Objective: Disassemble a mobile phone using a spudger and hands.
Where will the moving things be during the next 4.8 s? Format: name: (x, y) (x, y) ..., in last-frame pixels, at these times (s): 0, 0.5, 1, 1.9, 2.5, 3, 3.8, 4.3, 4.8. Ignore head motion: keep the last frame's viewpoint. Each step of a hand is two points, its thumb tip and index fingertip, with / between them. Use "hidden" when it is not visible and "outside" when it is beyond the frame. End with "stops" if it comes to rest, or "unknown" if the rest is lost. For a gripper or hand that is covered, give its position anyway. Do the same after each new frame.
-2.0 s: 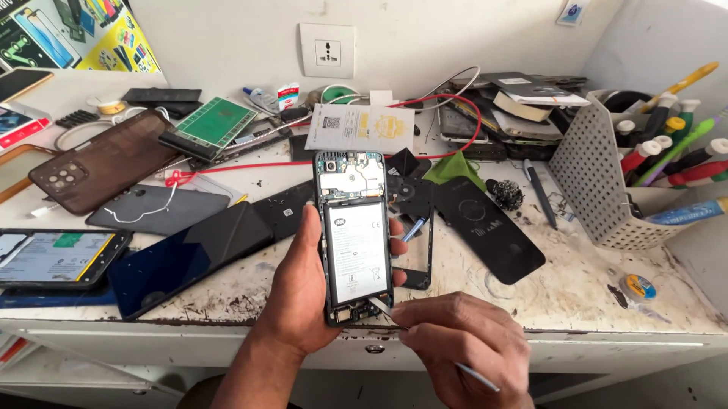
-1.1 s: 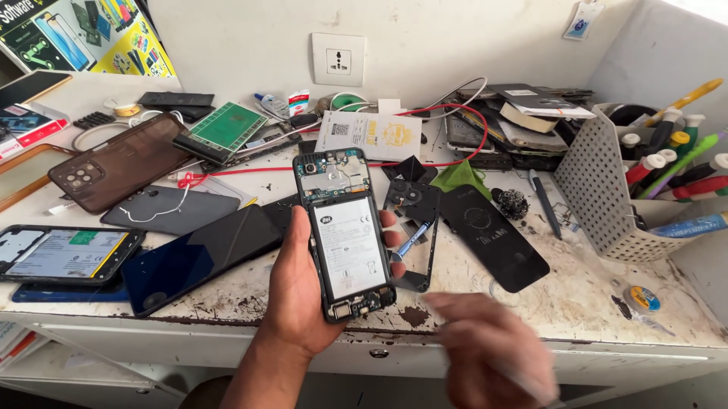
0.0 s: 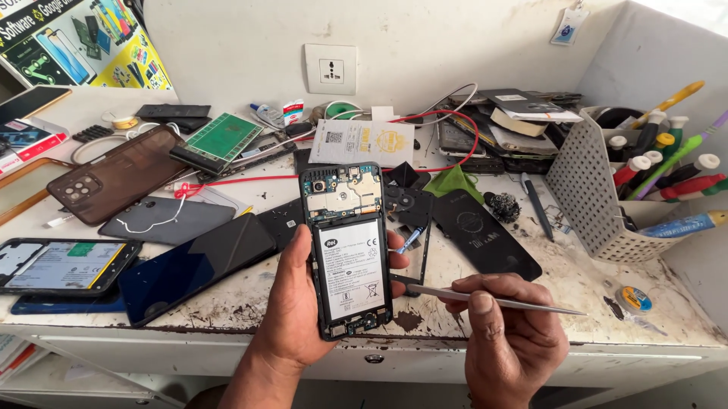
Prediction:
opened phone with exposed white battery: (347, 250) (350, 253) (342, 260) (331, 257) (334, 259) (335, 260) (332, 254) stops
flat metal spudger: (495, 301) (488, 245) (399, 246) (519, 317) (481, 308) (468, 343) (446, 318) (464, 312) (482, 306)
left hand: (294, 224)/(378, 217) (306, 233)/(379, 227) (308, 237)/(364, 240) (281, 225)/(366, 225) (283, 225)/(370, 226) (286, 227)/(365, 224) (280, 224)/(361, 222) (279, 225)/(354, 217) (279, 227)/(359, 223)
right hand: (483, 293)/(491, 282) (455, 263)/(447, 256) (371, 240)/(372, 171) (573, 291)/(503, 282) (489, 305)/(486, 286) (449, 329)/(453, 312) (447, 310)/(442, 296) (469, 297)/(451, 283) (489, 287)/(459, 273)

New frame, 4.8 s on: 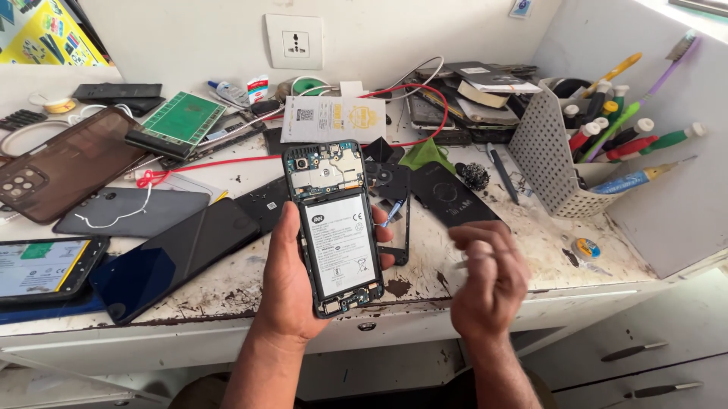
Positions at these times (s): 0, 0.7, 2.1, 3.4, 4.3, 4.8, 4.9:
opened phone with exposed white battery: (333, 227) (336, 228) (334, 229) (339, 236) (343, 241) stops
flat metal spudger: (475, 261) (400, 340) (375, 358) (465, 283) (444, 333) (429, 322) (433, 318)
right hand: (482, 244)/(452, 235) (373, 334)/(381, 326) (357, 356)/(356, 344) (468, 271)/(470, 254) (417, 321)/(424, 320) (405, 314)/(403, 319) (404, 313)/(403, 313)

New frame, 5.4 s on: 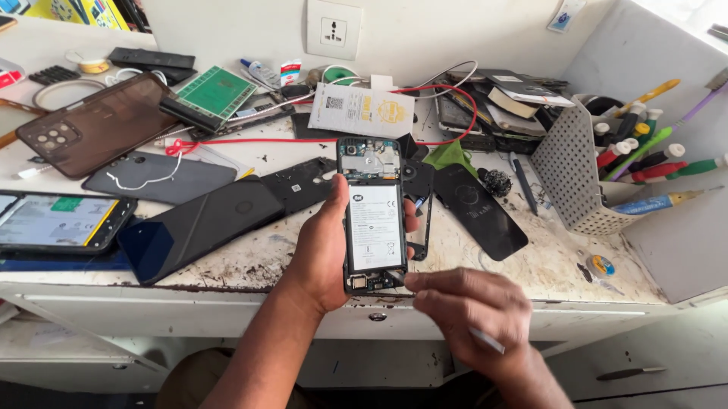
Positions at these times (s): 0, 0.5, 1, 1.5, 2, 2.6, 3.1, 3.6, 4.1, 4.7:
opened phone with exposed white battery: (373, 216) (370, 217) (370, 219) (367, 211) (359, 210) (362, 215) (359, 190) (386, 168) (375, 176) (374, 188)
flat metal spudger: (446, 311) (442, 325) (449, 337) (480, 197) (467, 202) (465, 205) (462, 209) (463, 207) (467, 206) (469, 205)
left hand: (334, 175)/(397, 186) (328, 176)/(391, 187) (330, 176)/(391, 189) (322, 171)/(381, 177) (346, 181)/(387, 184) (357, 196)/(361, 181) (342, 158)/(371, 163) (377, 139)/(387, 144) (362, 180)/(360, 158) (362, 199)/(359, 176)
right hand: (419, 297)/(421, 296) (417, 309)/(421, 303) (433, 326)/(430, 319) (477, 208)/(482, 190) (466, 204)/(470, 193) (466, 210)/(469, 200) (462, 212)/(466, 202) stops

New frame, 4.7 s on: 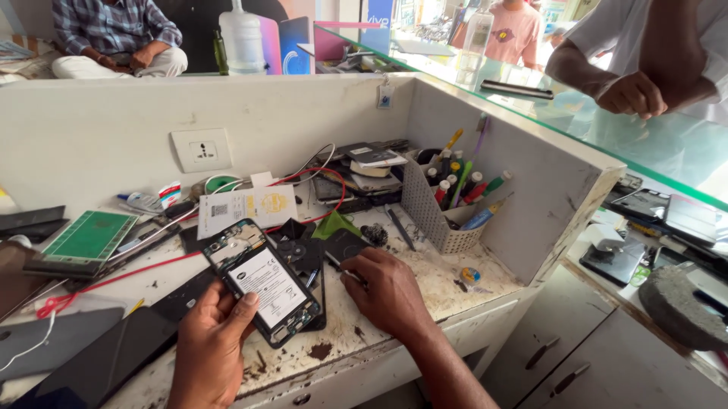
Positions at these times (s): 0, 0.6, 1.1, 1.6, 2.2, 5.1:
opened phone with exposed white battery: (263, 282) (269, 287) (267, 285) (267, 276) (380, 123) hidden
flat metal spudger: (347, 270) (338, 268) (330, 278) (334, 286) (339, 296) (339, 296)
left hand: (251, 297)/(247, 275) (257, 298)/(257, 277) (256, 296)/(260, 277) (260, 293)/(260, 270) (258, 286)/(266, 276) outside
right hand: (346, 280)/(346, 272) (345, 278)/(344, 270) (343, 280)/(343, 269) (289, 285)/(290, 272) (396, 127)/(396, 136) (366, 225)/(370, 223)

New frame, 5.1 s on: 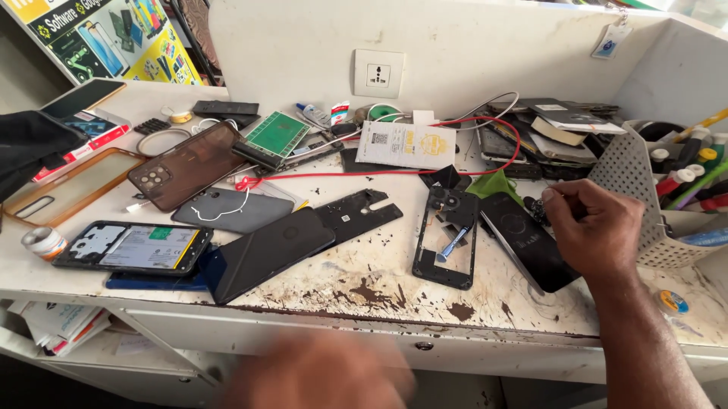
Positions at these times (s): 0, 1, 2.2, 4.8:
dark blue phone with glossy black screen: (268, 256) (407, 202) (404, 222) hidden
left hand: (332, 382)/(303, 317) (402, 182)/(422, 207) (413, 213)/(420, 212) unknown
right hand: (552, 190)/(556, 190) (443, 197)/(437, 187) (433, 215)/(436, 207) outside

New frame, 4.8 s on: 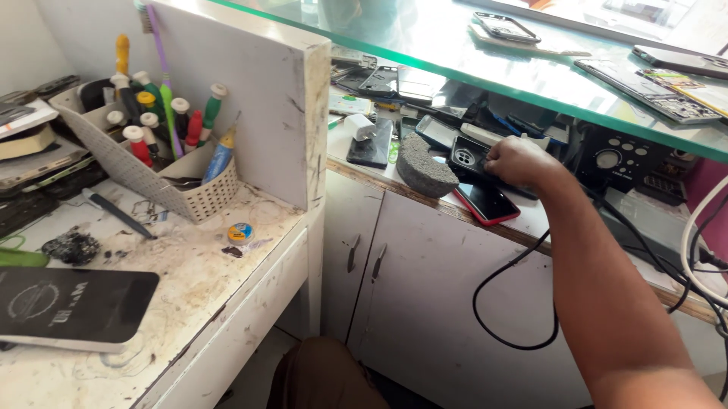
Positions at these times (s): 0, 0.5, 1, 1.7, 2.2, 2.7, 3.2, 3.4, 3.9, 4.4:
right hand: (488, 168)/(490, 163) (487, 165)/(488, 157) (463, 140)/(462, 128) outside outside outside outside outside outside outside

